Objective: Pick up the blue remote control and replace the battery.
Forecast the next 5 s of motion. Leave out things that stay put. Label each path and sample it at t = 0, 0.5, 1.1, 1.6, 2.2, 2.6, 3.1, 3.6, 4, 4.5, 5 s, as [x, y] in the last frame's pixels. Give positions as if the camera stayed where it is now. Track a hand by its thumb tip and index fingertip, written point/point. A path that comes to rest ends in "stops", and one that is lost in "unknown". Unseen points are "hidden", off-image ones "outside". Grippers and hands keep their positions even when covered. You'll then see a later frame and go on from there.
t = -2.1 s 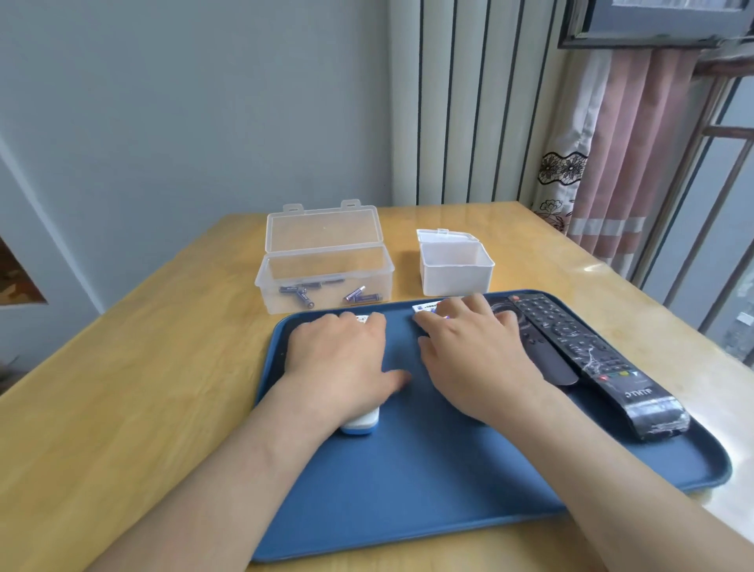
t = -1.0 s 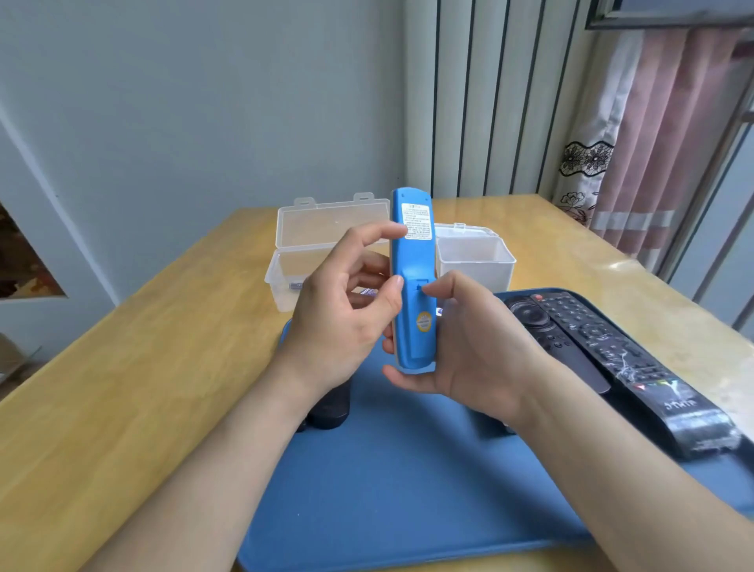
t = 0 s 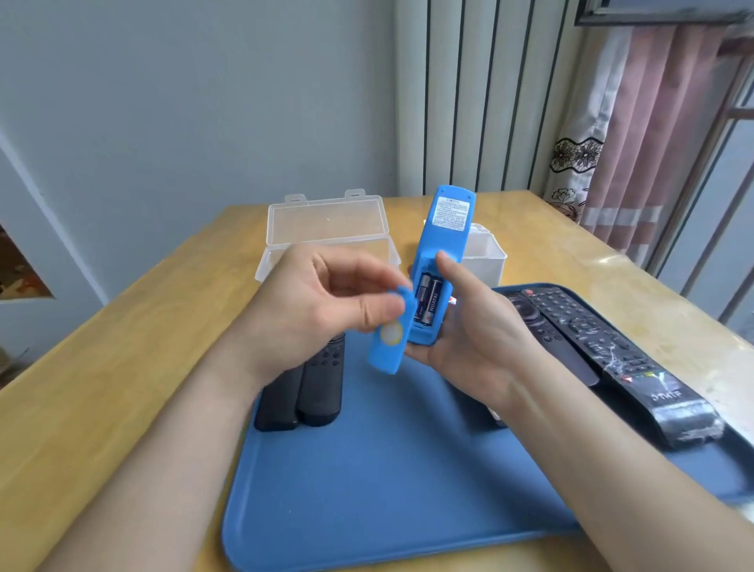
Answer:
blue and white remote control: [442, 264] [422, 276] [415, 275] [406, 288] [400, 288] [402, 289] [406, 285] [401, 290] [401, 291] [405, 274] [412, 278]
blue battery cover: [392, 331] [378, 427] stops
pair of dark batteries: [429, 300] [417, 303] [414, 309] [405, 315] [398, 314] [403, 317] [403, 308] [395, 312] [394, 311] [409, 308] [412, 302]
left hand: [412, 309]/[414, 289] [422, 325]/[411, 304] [418, 319]/[421, 285] [413, 328]/[411, 305] [404, 326]/[402, 300] [388, 308]/[398, 297] [407, 322]/[412, 293] [407, 330]/[406, 298] [410, 328]/[405, 294] [404, 322]/[401, 290] [408, 308]/[399, 282]
right hand: [430, 256]/[398, 266] [429, 267]/[389, 273] [419, 265]/[379, 275] [417, 253]/[368, 282] [403, 256]/[356, 271] [407, 255]/[364, 282] [416, 252]/[365, 269] [405, 258]/[365, 292] [406, 258]/[365, 289] [423, 242]/[370, 277] [423, 246]/[379, 269]

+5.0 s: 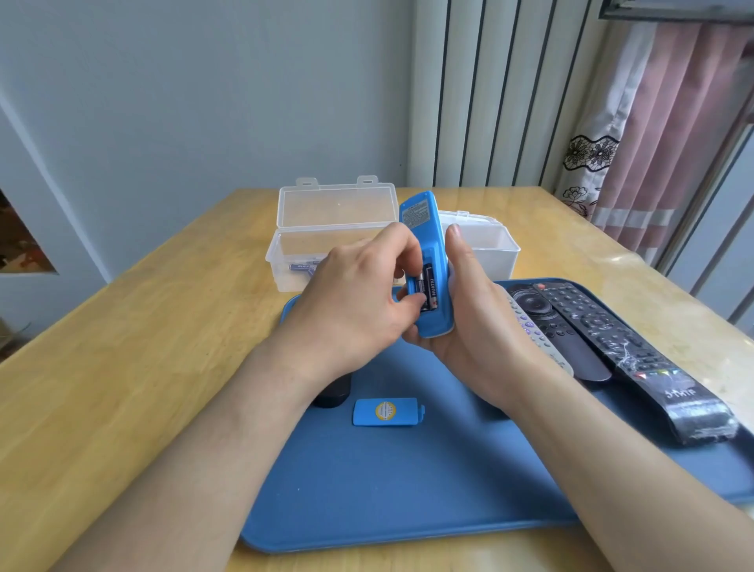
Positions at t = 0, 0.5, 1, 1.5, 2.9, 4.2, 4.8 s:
blue and white remote control: [428, 263] [420, 266] [413, 268] [414, 270] [415, 277] [416, 274] [427, 260]
pair of dark batteries: [426, 288] [421, 294] [416, 300] [416, 306] [412, 304] hidden hidden
left hand: [422, 293]/[414, 267] [407, 271]/[401, 254] [414, 278]/[392, 254] [419, 279]/[402, 250] [420, 319]/[416, 297] [410, 314]/[415, 314] [424, 292]/[421, 293]
right hand: [441, 231]/[394, 253] [436, 229]/[383, 260] [433, 228]/[372, 264] [433, 232]/[379, 265] [423, 245]/[375, 264] [427, 242]/[370, 263] [451, 230]/[395, 254]

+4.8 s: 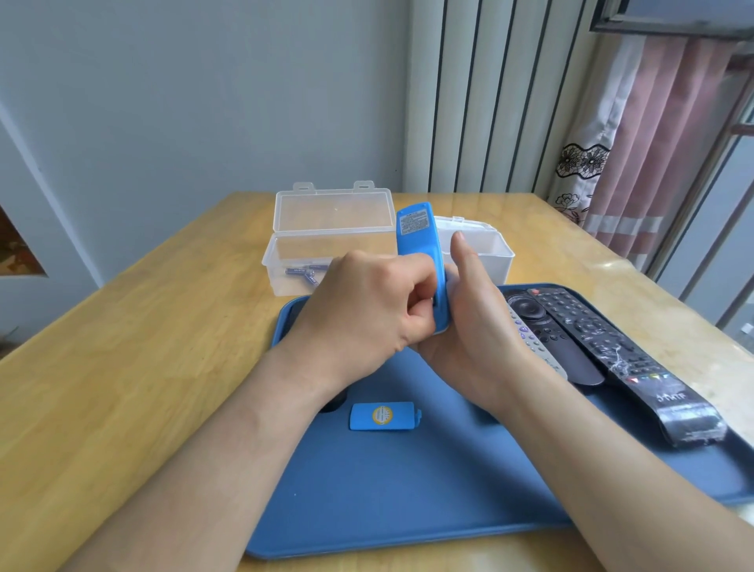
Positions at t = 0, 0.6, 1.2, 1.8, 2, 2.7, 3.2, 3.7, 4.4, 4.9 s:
blue and white remote control: [424, 265] [438, 251] [533, 179] [438, 204] [391, 223] [423, 227] [422, 225] [400, 206] [449, 251] [430, 259]
pair of dark batteries: hidden [433, 271] [485, 256] [485, 256] [485, 256] [485, 256] [485, 256] hidden hidden hidden
purple battery: hidden hidden hidden [366, 275] [366, 275] [375, 270] [387, 244] [364, 244] [415, 277] [406, 271]
purple battery: hidden hidden hidden [377, 280] [377, 280] [381, 272] [388, 247] [362, 220] [362, 245] [362, 266]
left hand: [422, 296]/[418, 297] [441, 280]/[438, 276] [471, 197]/[487, 203] [326, 221]/[350, 226] [299, 251]/[321, 263] [401, 244]/[401, 273] [385, 244]/[391, 241] [360, 226]/[368, 209] [387, 277]/[406, 260] [432, 287]/[408, 251]
right hand: [448, 235]/[393, 259] [434, 239]/[404, 248] [517, 182]/[513, 180] [419, 207]/[418, 212] [378, 229]/[386, 240] [410, 219]/[407, 221] [410, 218]/[408, 223] [363, 229]/[368, 221] [407, 259]/[411, 253] [429, 228]/[390, 244]

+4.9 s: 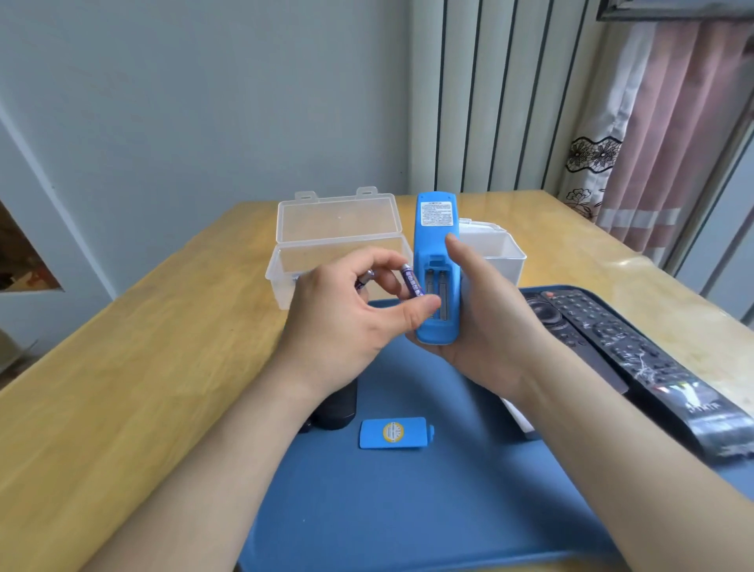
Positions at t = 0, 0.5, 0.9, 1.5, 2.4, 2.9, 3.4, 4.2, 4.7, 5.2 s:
blue and white remote control: [437, 267] [439, 261] [409, 258] [387, 272] [422, 262] [402, 269] [414, 264] [421, 273] [425, 285] [438, 265]
blue battery cover: [395, 433] [395, 433] [395, 433] [395, 433] [395, 433] [395, 433] [395, 433] [395, 433] [395, 433] [417, 434]
purple battery: [412, 282] [440, 299] [416, 289] [385, 298] [427, 292] [407, 303] [417, 296] [420, 313] [428, 316] [442, 295]
purple battery: [365, 278] [361, 279] [357, 279] [334, 275] [355, 268] [392, 293] [406, 293] [410, 310] [419, 317] [431, 296]
left hand: [440, 297]/[414, 261] [450, 318]/[447, 275] [431, 317]/[390, 269] [396, 287]/[367, 261] [362, 262]/[372, 249] [405, 280]/[396, 254] [421, 290]/[421, 254] [414, 293]/[413, 277] [415, 306]/[422, 307] [429, 441]/[458, 420]
right hand: [435, 235]/[396, 252] [458, 229]/[403, 244] [416, 233]/[372, 252] [379, 310]/[342, 287] [409, 281]/[401, 255] [411, 261]/[385, 259] [420, 252]/[394, 260] [404, 275]/[387, 260] [410, 297]/[395, 281] [429, 286]/[415, 258]

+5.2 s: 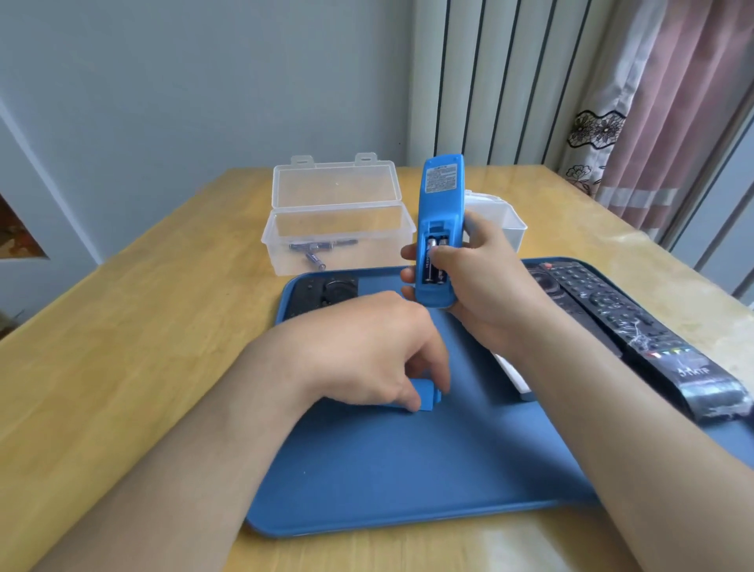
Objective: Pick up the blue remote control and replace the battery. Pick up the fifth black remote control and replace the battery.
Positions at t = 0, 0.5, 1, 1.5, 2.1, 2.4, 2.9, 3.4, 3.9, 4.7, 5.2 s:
blue and white remote control: [439, 231] [422, 225] [417, 224] [422, 220] [434, 230] [438, 233] [457, 332] [467, 349] stops
blue battery cover: [415, 395] [412, 239] [411, 260] [413, 257] [426, 260] hidden hidden hidden hidden hidden hidden
purple battery: [443, 261] [426, 280] hidden hidden hidden hidden hidden hidden hidden hidden hidden
purple battery: [432, 261] [413, 282] hidden hidden hidden hidden hidden hidden hidden hidden hidden
black rounded remote control: [338, 295] [338, 295] [338, 295] [338, 295] [338, 295] [338, 295] [338, 295] [366, 339] [395, 222] [430, 226] [442, 231]
black battery cover: hidden hidden hidden hidden hidden hidden hidden hidden [400, 257] [431, 256] [420, 230]
left hand: [427, 401]/[455, 382] [411, 222]/[404, 206] [413, 248]/[409, 221] [428, 258]/[407, 217] [434, 248]/[423, 228] [418, 261]/[442, 265] [367, 281]/[384, 272] [396, 325]/[375, 302] [383, 210]/[403, 221] [455, 324]/[439, 211] [413, 209]/[431, 196]
right hand: [430, 251]/[417, 224] [428, 202]/[383, 211] [422, 218]/[384, 209] [425, 213]/[386, 205] [429, 223]/[396, 220] [403, 235]/[406, 228] [402, 325]/[443, 299] [403, 296]/[423, 283] [395, 214]/[349, 266] [432, 198]/[393, 219] [452, 204]/[415, 230]

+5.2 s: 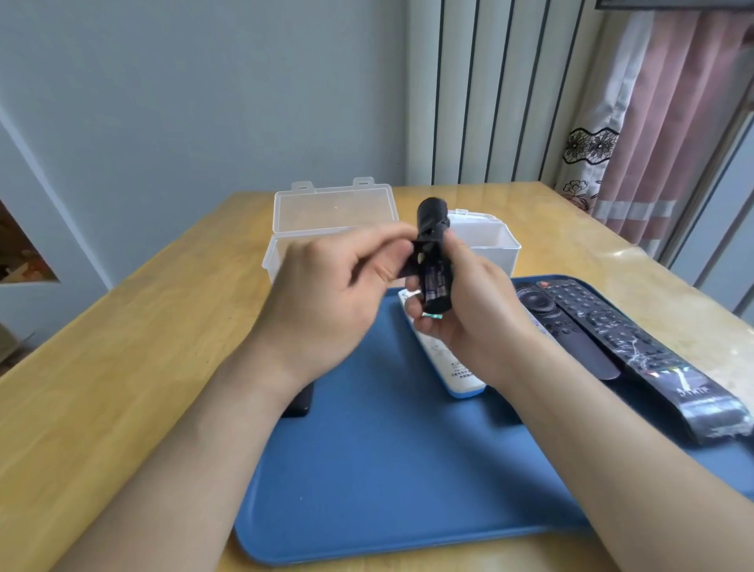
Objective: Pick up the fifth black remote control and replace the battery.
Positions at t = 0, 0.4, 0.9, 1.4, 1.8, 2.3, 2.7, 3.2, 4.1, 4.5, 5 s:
black rounded remote control: [434, 256] [449, 244] [426, 249] [432, 246] [422, 257] [412, 254] [414, 254] [422, 258] [406, 274] [410, 261] [427, 264]
black battery cover: [406, 262] [401, 439] [407, 453] stops
purple battery: [430, 282] [447, 278] [420, 293] [421, 290] [416, 300] [417, 289] [376, 258] hidden hidden hidden hidden
dark purple battery: [441, 282] [461, 277] [433, 293] [431, 290] [426, 300] [423, 298] [420, 297] [425, 296] [412, 308] [421, 296] [423, 229]
left hand: [402, 239]/[420, 226] [386, 364]/[410, 387] [425, 317]/[413, 274] [433, 309]/[416, 274] [422, 314]/[400, 277] [425, 311]/[420, 265] [369, 251]/[384, 216] [427, 305]/[435, 285] [411, 321]/[421, 302] [418, 304]/[421, 276] [420, 289]/[422, 278]
right hand: [443, 229]/[409, 254] [455, 239]/[424, 239] [425, 250]/[395, 248] [426, 247]/[406, 241] [415, 254]/[391, 247] [408, 255]/[399, 260] [415, 255]/[385, 245] [423, 231]/[397, 251] [403, 236]/[372, 255] [404, 262]/[377, 258] [426, 225]/[417, 228]

